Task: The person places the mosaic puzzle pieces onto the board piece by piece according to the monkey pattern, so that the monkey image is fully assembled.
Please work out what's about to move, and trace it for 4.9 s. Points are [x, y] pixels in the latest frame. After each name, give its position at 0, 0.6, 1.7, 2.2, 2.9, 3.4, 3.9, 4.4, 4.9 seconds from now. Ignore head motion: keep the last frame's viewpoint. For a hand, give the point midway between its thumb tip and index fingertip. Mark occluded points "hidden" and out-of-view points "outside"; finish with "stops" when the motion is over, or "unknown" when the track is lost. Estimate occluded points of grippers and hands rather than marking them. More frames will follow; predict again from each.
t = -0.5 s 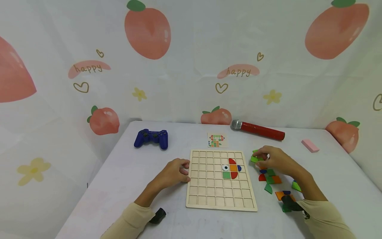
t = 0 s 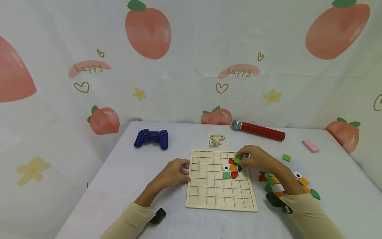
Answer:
light green square tile: [238, 160] [226, 160] stops
light green square tile: [286, 157] [286, 157] [286, 157] [286, 157] [286, 157] [287, 156] [287, 158] [269, 157] [246, 156]
right hand: [236, 162] [224, 162] [231, 159] [257, 157] [282, 158] [288, 159] [288, 160] [267, 160] [244, 158]

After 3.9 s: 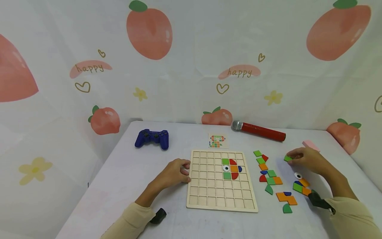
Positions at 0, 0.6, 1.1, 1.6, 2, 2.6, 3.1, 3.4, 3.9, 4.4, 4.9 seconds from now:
light green square tile: [288, 159] [269, 158] [246, 156] [228, 158] [220, 160] stops
right hand: [288, 161] [268, 160] [244, 159] [227, 159] [218, 162] [215, 163] [222, 161] [235, 159] [254, 158] [261, 161] [262, 162]

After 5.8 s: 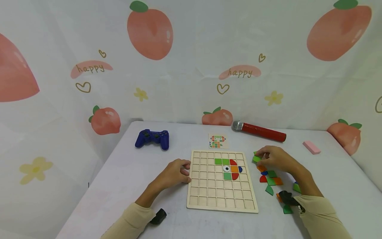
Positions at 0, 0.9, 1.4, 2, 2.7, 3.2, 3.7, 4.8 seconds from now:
light green square tile: [257, 159] [226, 160] [214, 160] [210, 160] stops
right hand: [255, 162] [224, 161] [212, 161] [208, 163] [211, 161] [235, 159] [260, 159] [270, 163]

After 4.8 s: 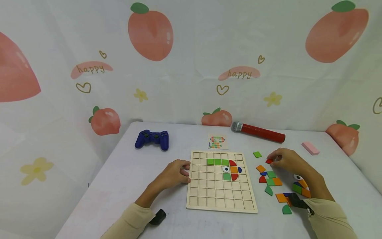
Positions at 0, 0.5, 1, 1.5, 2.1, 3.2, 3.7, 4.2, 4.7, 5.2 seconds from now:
red quarter-circle tile: [269, 161] [259, 159] [237, 157] [218, 159] [205, 160] stops
right hand: [269, 164] [258, 163] [236, 159] [216, 160] [203, 163] [201, 164] [208, 162] [236, 163] [255, 167] [259, 168]

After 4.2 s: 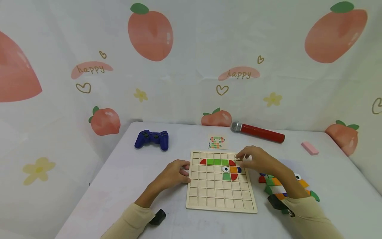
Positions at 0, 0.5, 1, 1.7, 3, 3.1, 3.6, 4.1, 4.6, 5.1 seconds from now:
orange square tile: [260, 169] [260, 169] [260, 167] [258, 164] [210, 166] [207, 167] [203, 167] stops
right hand: [236, 163] [255, 167] [258, 168] [257, 167] [207, 169] [205, 169] [201, 170] [201, 170] [201, 170] [209, 169]

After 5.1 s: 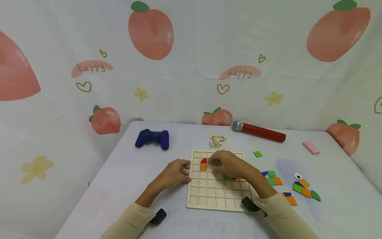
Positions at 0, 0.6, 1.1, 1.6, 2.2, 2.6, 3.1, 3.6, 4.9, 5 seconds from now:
blue semicircle tile: [264, 173] [264, 173] [264, 173] [263, 171] [262, 169] [263, 170] [255, 167] [232, 165] [197, 167] [197, 166]
right hand: [209, 168] [244, 168] [261, 171] [261, 172] [261, 173] [261, 173] [252, 171] [229, 166] [194, 170] [194, 170]

